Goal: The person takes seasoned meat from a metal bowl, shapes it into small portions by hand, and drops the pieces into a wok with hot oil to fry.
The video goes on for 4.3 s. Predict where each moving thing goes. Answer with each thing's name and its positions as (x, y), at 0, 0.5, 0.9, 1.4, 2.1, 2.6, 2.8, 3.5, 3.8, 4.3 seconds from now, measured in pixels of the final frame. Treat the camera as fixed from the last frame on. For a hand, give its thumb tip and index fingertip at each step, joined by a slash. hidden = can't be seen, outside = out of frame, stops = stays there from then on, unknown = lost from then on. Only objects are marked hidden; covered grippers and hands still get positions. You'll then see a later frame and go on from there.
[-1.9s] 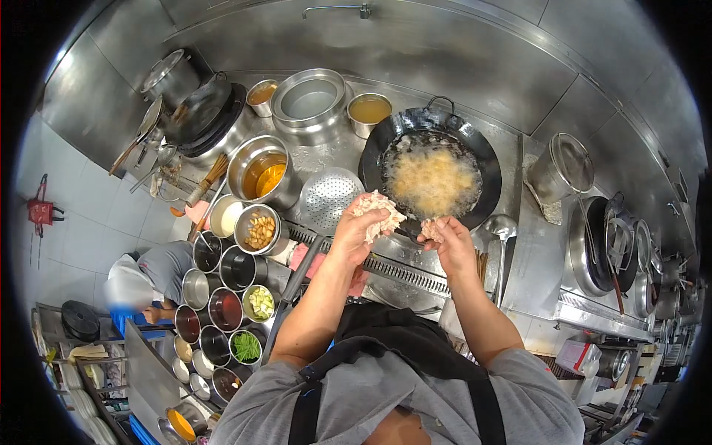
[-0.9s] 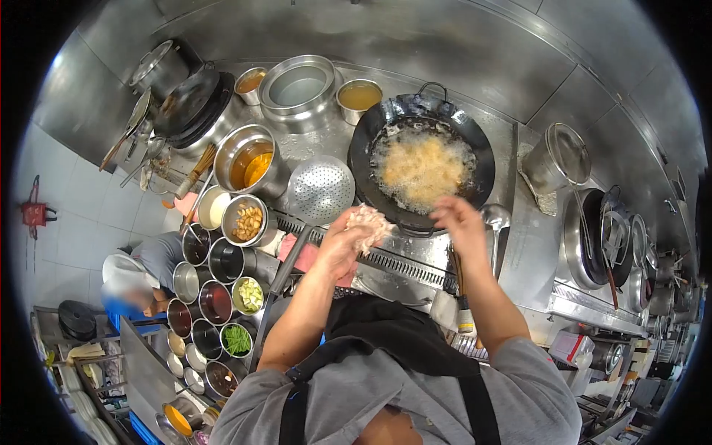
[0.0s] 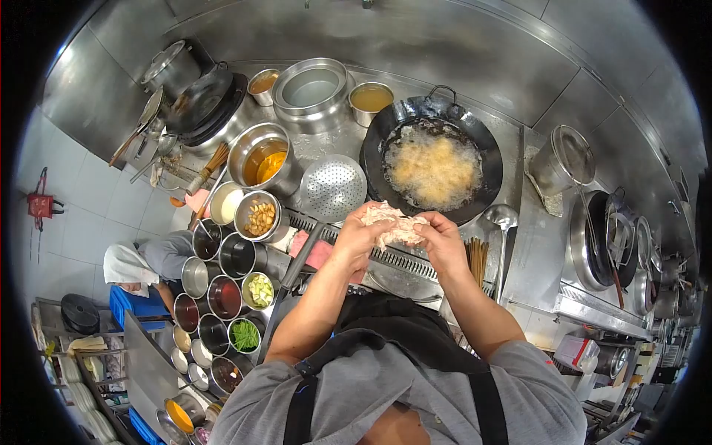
handful of raw seasoned meat: (395, 226) (397, 224) (387, 223) (368, 219) (374, 210) (399, 213) (394, 216) (396, 225) (381, 218) (352, 226)
small meat piece: hidden hidden (427, 230) (438, 217) hidden hidden hidden hidden hidden hidden
left hand: (394, 222)/(392, 209) (400, 235)/(401, 221) (395, 233)/(395, 220) (377, 221)/(374, 207) (367, 209)/(368, 195) (402, 226)/(403, 193) (402, 226)/(402, 208) (401, 233)/(400, 216) (389, 219)/(387, 210) (361, 223)/(357, 216)
right hand: (417, 225)/(413, 219) (411, 239)/(411, 221) (423, 233)/(421, 226) (428, 213)/(432, 213) (384, 236)/(386, 210) (409, 232)/(407, 208) (406, 231)/(407, 210) (405, 225)/(405, 221) (427, 223)/(424, 216) (410, 196)/(416, 194)

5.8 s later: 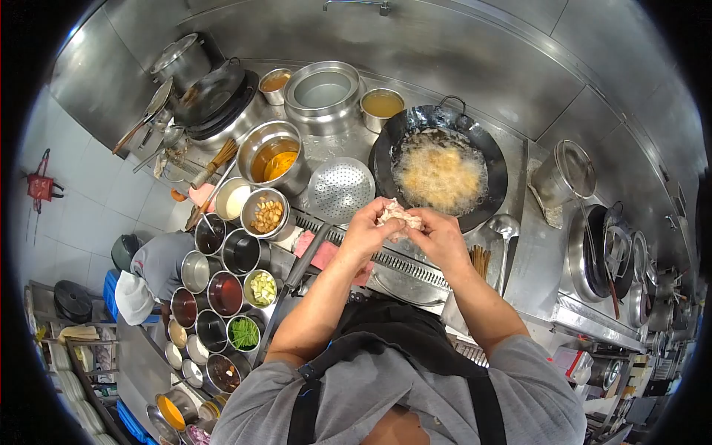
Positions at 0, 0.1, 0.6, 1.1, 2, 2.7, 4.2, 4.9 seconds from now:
handful of raw seasoned meat: (397, 217) (397, 219) (405, 216) (394, 211) (385, 214) (476, 247) (398, 208) (419, 211)
left hand: (402, 222)/(401, 212) (398, 218)/(396, 208) (406, 218)/(406, 206) (402, 214)/(402, 204) (390, 215)/(388, 207) (474, 251)/(477, 227) (399, 209)/(399, 203) (413, 207)/(414, 195)
right hand: (410, 231)/(410, 212) (410, 228)/(409, 215) (417, 222)/(414, 211) (442, 206)/(444, 202) (499, 167)/(498, 155) (472, 262)/(483, 240) (476, 198)/(478, 195) (447, 196)/(435, 199)

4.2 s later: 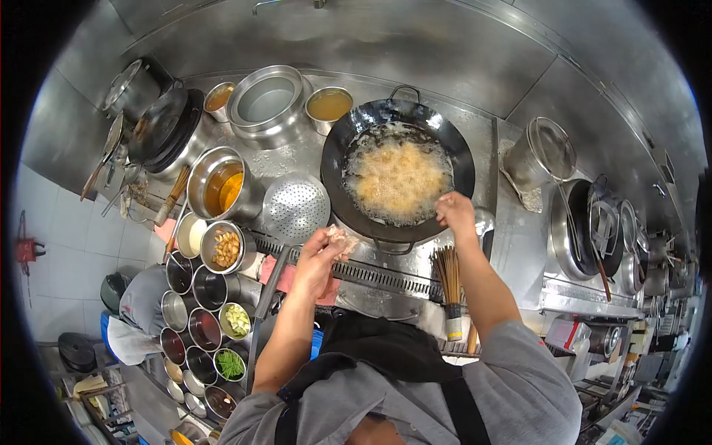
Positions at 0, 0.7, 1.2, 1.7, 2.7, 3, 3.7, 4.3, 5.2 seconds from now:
handful of raw seasoned meat: (342, 241) (364, 243) (363, 258) (353, 251) (309, 299) hidden hidden hidden hidden
left hand: (342, 243)/(342, 235) (355, 241)/(356, 225) (365, 267)/(363, 243) (349, 251)/(348, 242) (303, 291)/(305, 290) (290, 323)/(296, 315) outside outside outside
right hand: (437, 204)/(439, 201) (393, 222)/(384, 222) (377, 257)/(372, 249) (373, 252)/(372, 247) (435, 115)/(438, 103) (358, 295)/(356, 268) (295, 438)/(285, 432) outside outside

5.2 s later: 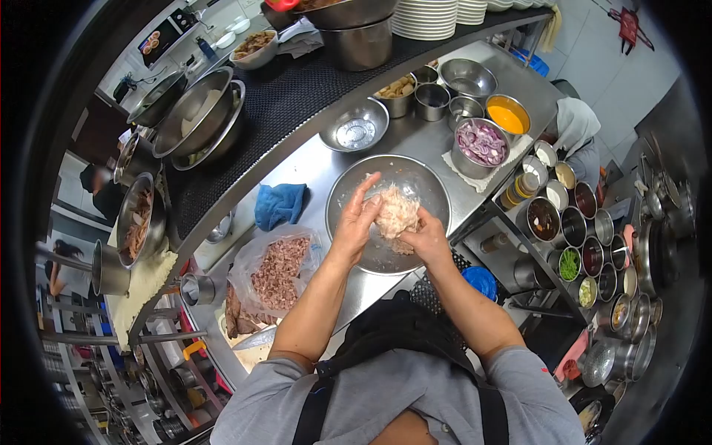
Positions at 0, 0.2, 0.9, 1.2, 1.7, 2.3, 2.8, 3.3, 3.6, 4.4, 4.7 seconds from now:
large lump of raw seasoned meat: (396, 214) (379, 210) (377, 228) (383, 230) (452, 253) (571, 405) outside (597, 423) (610, 396) (624, 387) (621, 405)
left hand: (382, 200)/(377, 176) (365, 193)/(352, 164) (381, 217)/(385, 204) (379, 222)/(384, 207) (453, 251)/(456, 233) (569, 397)/(574, 393) outside (595, 425)/(595, 424) (610, 397)/(609, 395) (626, 383)/(624, 387) (620, 406)/(622, 405)
right hand: (394, 230)/(399, 205) (392, 226)/(393, 196) (390, 230)/(392, 210) (400, 222)/(399, 213) (459, 254)/(468, 233) (573, 406)/(573, 402) outside (576, 440)/(574, 444) (596, 424)/(594, 426) (620, 440)/(622, 439) (610, 418)/(610, 416)

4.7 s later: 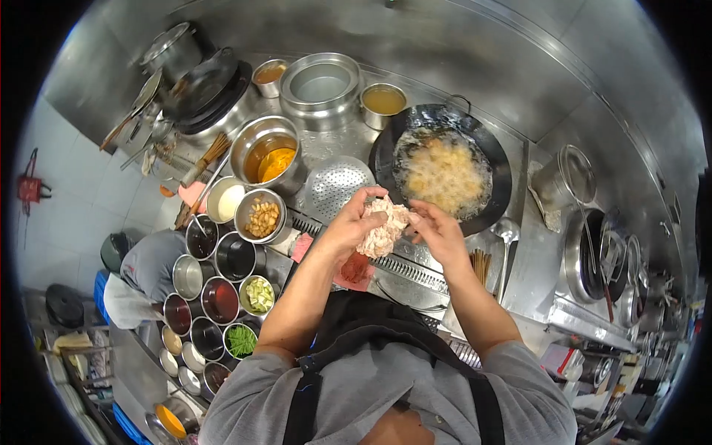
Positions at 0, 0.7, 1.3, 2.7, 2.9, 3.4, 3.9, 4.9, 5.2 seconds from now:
large lump of raw seasoned meat: (383, 226) (384, 222) (364, 215) (359, 201) (390, 194) (378, 206) (368, 208) (363, 212) (353, 214)
small meat piece: hidden hidden hidden hidden hidden hidden hidden (422, 217) (425, 200)
left hand: (386, 217)/(387, 194) (385, 205)/(384, 195) (363, 196)/(364, 188) (346, 179)/(349, 175) (374, 190)/(375, 179) (385, 200)/(390, 186) (365, 197)/(363, 185) (362, 203)/(363, 192) (353, 206)/(354, 195)
right hand: (413, 218)/(412, 206) (411, 223)/(410, 213) (420, 218)/(418, 213) (383, 208)/(385, 200) (386, 213)/(389, 197) (395, 207)/(395, 188) (384, 220)/(382, 202) (418, 198)/(418, 201) (417, 197)/(424, 199)

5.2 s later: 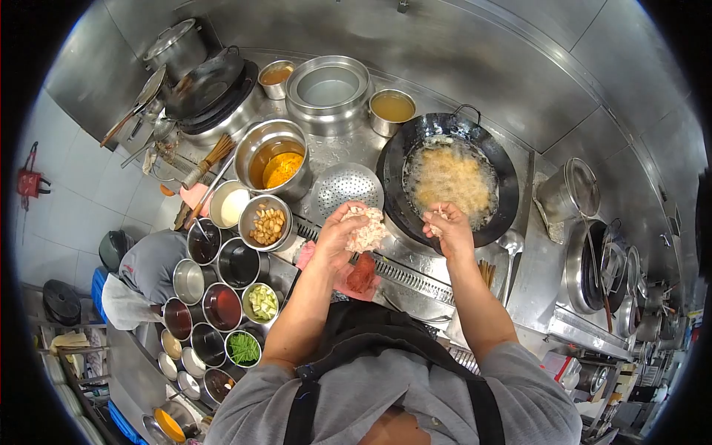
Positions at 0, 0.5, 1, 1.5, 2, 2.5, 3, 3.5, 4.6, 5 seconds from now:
large lump of raw seasoned meat: (366, 228) (348, 232) (389, 205) (387, 224) (383, 226) (368, 215) (357, 217) (375, 226) (382, 224) (365, 222)
small meat piece: (438, 216) (410, 171) hidden hidden hidden hidden hidden hidden hidden hidden
small meat piece: hidden hidden hidden hidden hidden (416, 236) (452, 224) (475, 216) hidden hidden
small meat piece: hidden hidden hidden hidden hidden hidden hidden hidden (423, 233) (447, 237)
left hand: (366, 221)/(367, 208) (347, 222)/(347, 213) (380, 216)/(380, 192) (391, 226)/(388, 205) (381, 221)/(377, 207) (367, 207)/(363, 192) (355, 210)/(352, 198) (369, 216)/(374, 204) (386, 211)/(384, 199) (363, 208)/(361, 198)
right hand: (430, 212)/(437, 214) (431, 156)/(431, 154) (382, 227)/(389, 202) (403, 222)/(405, 207) (400, 233)/(399, 223) (416, 223)/(422, 221) (421, 230)/(430, 236) (505, 211)/(503, 202) (429, 225)/(427, 225) (445, 220)/(448, 215)

